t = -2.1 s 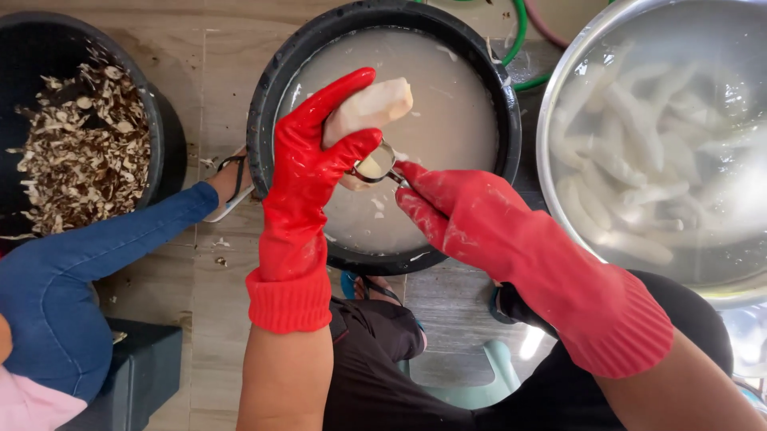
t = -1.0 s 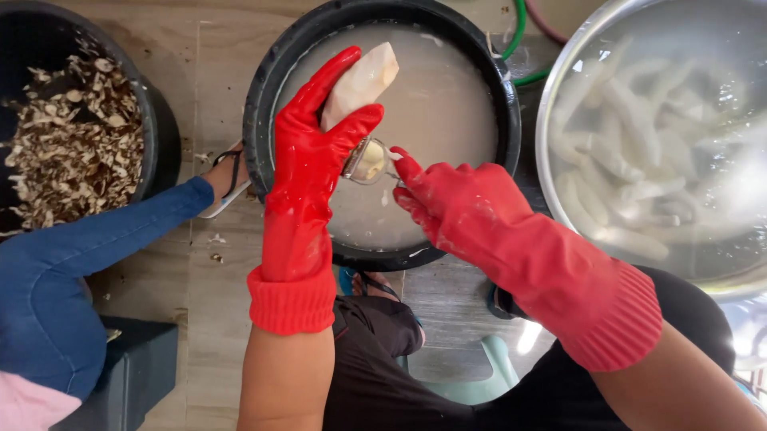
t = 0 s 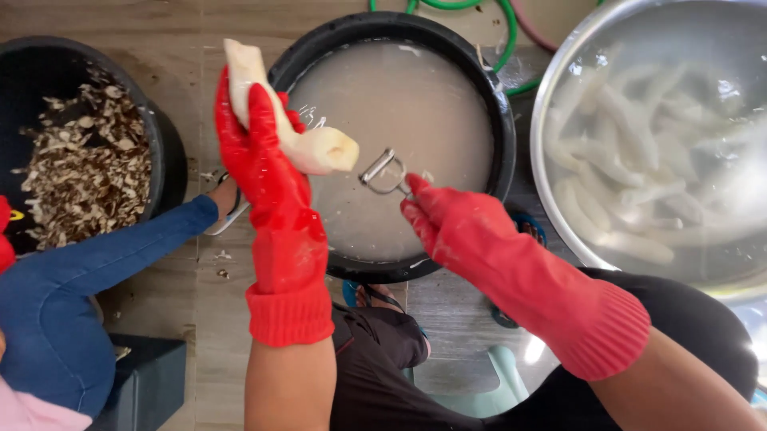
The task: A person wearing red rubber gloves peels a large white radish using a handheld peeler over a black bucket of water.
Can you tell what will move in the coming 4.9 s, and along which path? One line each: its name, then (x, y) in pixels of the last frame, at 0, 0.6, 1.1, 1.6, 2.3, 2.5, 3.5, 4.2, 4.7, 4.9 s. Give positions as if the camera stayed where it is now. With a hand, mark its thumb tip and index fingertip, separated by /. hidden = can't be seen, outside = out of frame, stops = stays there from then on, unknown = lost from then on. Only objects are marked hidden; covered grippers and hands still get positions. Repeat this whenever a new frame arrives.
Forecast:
metal Y-shaped peeler: (389, 177) (364, 163) (387, 147) (393, 160) (377, 124) (363, 150) (354, 171) (381, 148) (392, 117) (346, 178)
short crooked white root: (280, 122) (307, 120) (284, 118) (271, 119) (274, 115) (281, 123) (305, 121) (319, 133) (330, 124) (319, 124)
left hand: (256, 86)/(229, 67) (305, 86)/(272, 62) (277, 85)/(250, 61) (243, 86)/(230, 66) (255, 88)/(248, 70) (246, 96)/(246, 87) (263, 114)/(275, 104) (289, 103)/(304, 101) (291, 111)/(309, 113) (295, 111)/(310, 108)
right hand: (421, 170)/(423, 181) (402, 196)/(398, 158) (417, 185)/(416, 155) (417, 173)/(411, 168) (404, 166)/(395, 148) (388, 189)/(378, 172) (366, 202)/(368, 182) (371, 193)/(376, 189) (400, 163)/(399, 149) (364, 216)/(368, 186)

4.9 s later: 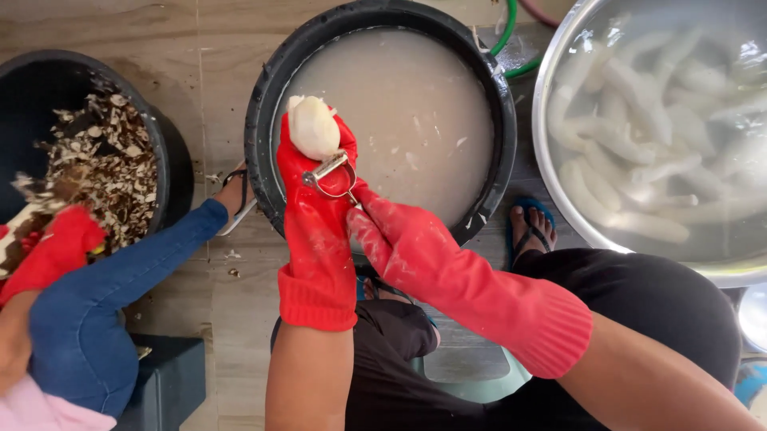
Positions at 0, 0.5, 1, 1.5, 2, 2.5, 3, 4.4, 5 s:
metal Y-shaped peeler: (337, 180) (345, 169) (373, 154) (363, 206) (380, 150) (389, 114) (409, 107) (426, 100) (402, 136)
short crooked white root: (312, 126) (310, 128) (306, 117) (256, 114) (278, 118) (367, 117) (379, 119) (384, 84) (361, 80)
left hand: (287, 115)/(302, 111) (288, 119)/(292, 104) (308, 109)/(288, 58) (250, 102)/(248, 89) (291, 106)/(266, 78) (382, 131)/(351, 77) (404, 137)/(355, 75) (411, 133)/(381, 83) (391, 144)/(344, 68)
right hand: (357, 216)/(361, 185) (373, 203)/(368, 174) (410, 180)/(391, 168) (411, 192)/(394, 189) (418, 166)/(402, 162) (410, 146)/(404, 134) (420, 146)/(413, 140) (440, 106)/(421, 126) (423, 163)/(413, 160)

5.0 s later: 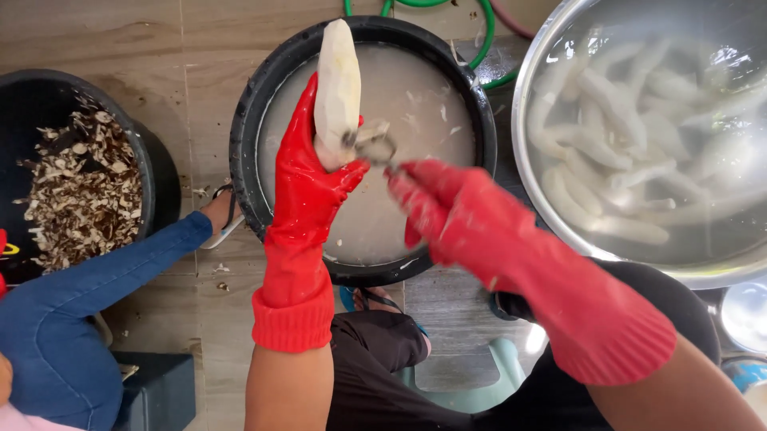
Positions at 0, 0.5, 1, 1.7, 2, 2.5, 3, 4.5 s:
metal Y-shaped peeler: (378, 151) (361, 165) (372, 149) (362, 150) (384, 88) (378, 87) (397, 98) (367, 145)
short crooked white root: (337, 96) (329, 98) (343, 96) (333, 93) (354, 104) (339, 102) (331, 112) (346, 109)
left hand: (370, 157)/(320, 85) (353, 158)/(303, 87) (332, 161)/(319, 89) (328, 155)/(304, 87) (356, 169)/(325, 91) (359, 164)/(313, 89) (372, 165)/(312, 94) (346, 133)/(327, 96)
right hand: (397, 178)/(391, 173) (386, 188)/(381, 176) (391, 176)/(382, 168) (379, 185)/(378, 175) (400, 128)/(388, 121) (395, 125)/(378, 123) (403, 141)/(397, 135) (381, 179)/(374, 179)

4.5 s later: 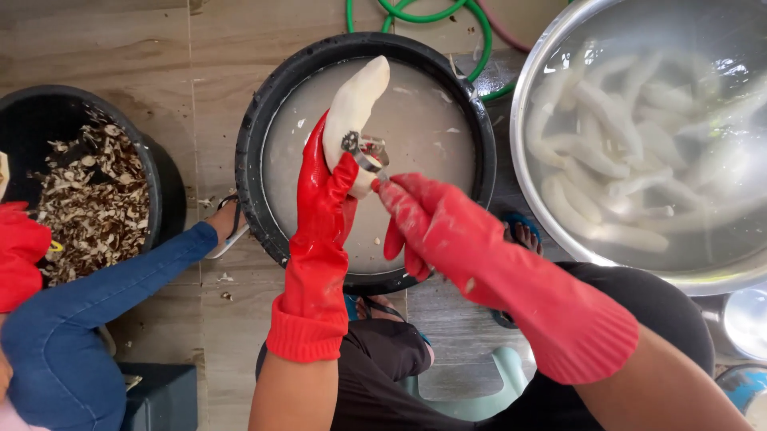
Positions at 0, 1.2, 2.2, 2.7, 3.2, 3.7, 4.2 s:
metal Y-shaped peeler: (370, 157) (419, 82) (427, 83) (412, 94) (391, 116) (387, 95) (357, 187)
short crooked white root: (350, 122) (341, 138) (330, 144) (321, 140) (324, 150) (293, 148) (300, 129)
left hand: (349, 145)/(332, 109) (315, 140)/(340, 134) (307, 148)/(329, 122) (306, 155)/(316, 120) (309, 158)/(319, 122) (270, 153)/(298, 115) (265, 143)/(304, 125)
right hand: (384, 189)/(377, 189) (436, 122)/(403, 125) (447, 121)/(409, 138) (441, 136)/(407, 142) (431, 153)/(412, 126) (422, 135)/(404, 118) (423, 193)/(397, 181)

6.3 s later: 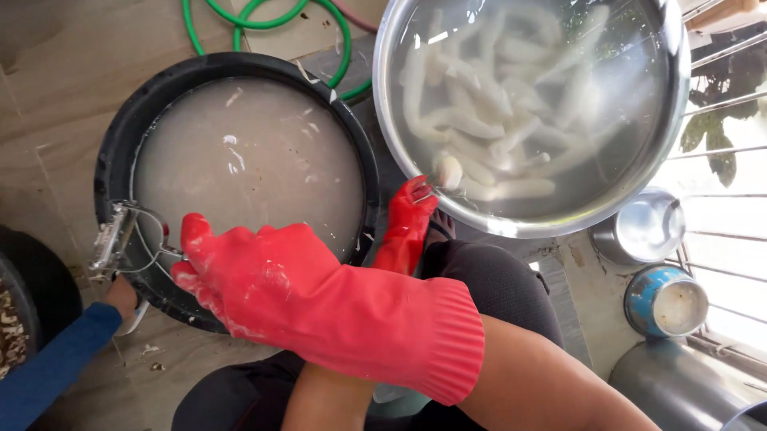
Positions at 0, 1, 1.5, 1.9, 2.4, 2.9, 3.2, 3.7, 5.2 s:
metal Y-shaped peeler: (134, 241) (351, 124) (336, 137) (331, 160) (288, 118) (222, 103) (233, 212) (227, 178) (228, 97)
long white root with brown spots: hidden hidden hidden (294, 202) (201, 140) (226, 143) (158, 127) (166, 127) (208, 122)
left hand: (430, 195)/(419, 173) (306, 217)/(301, 205) (268, 218)/(280, 191) (268, 216)/(288, 199) (240, 190)/(233, 154) (292, 235)/(241, 154) (249, 219)/(176, 146) (266, 221)/(164, 147) (276, 209)/(168, 142)
right hand: (196, 280)/(219, 251) (377, 171)/(361, 118) (354, 172)/(345, 134) (356, 195)/(353, 150) (317, 176)/(304, 139) (267, 159)/(260, 115) (276, 238)/(269, 201) (271, 213)/(274, 183) (254, 166)/(256, 125)

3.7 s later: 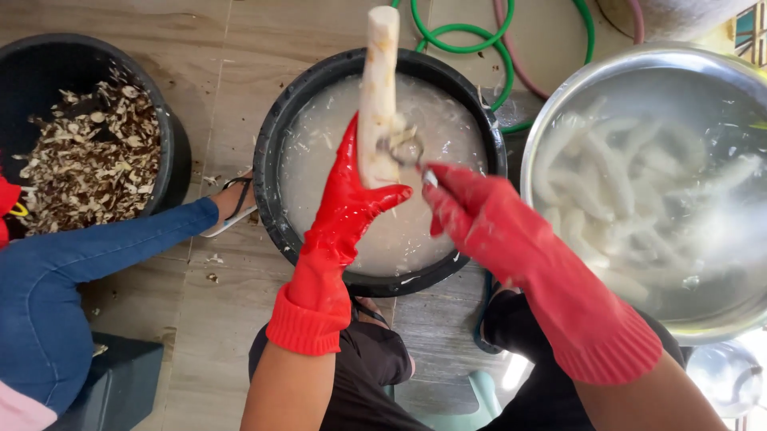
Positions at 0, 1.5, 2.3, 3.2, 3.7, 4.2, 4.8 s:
metal Y-shaped peeler: (406, 151) (450, 91) (392, 180) (459, 75) (428, 112) (396, 175) (389, 182)
long white root with brown spots: (380, 98) (406, 106) (368, 92) (421, 112) (402, 110) (366, 94) (367, 94)
left hand: (417, 196)/(362, 112) (416, 192)/(370, 110) (405, 180)/(350, 106) (450, 196)/(390, 126) (427, 191)/(377, 121) (407, 178)/(355, 113) (397, 163)/(343, 105)
right hand: (434, 188)/(432, 169) (450, 145)/(447, 119) (411, 209)/(413, 191) (454, 130)/(464, 103) (445, 149)/(438, 139) (409, 208)/(413, 188) (408, 216)/(408, 196)

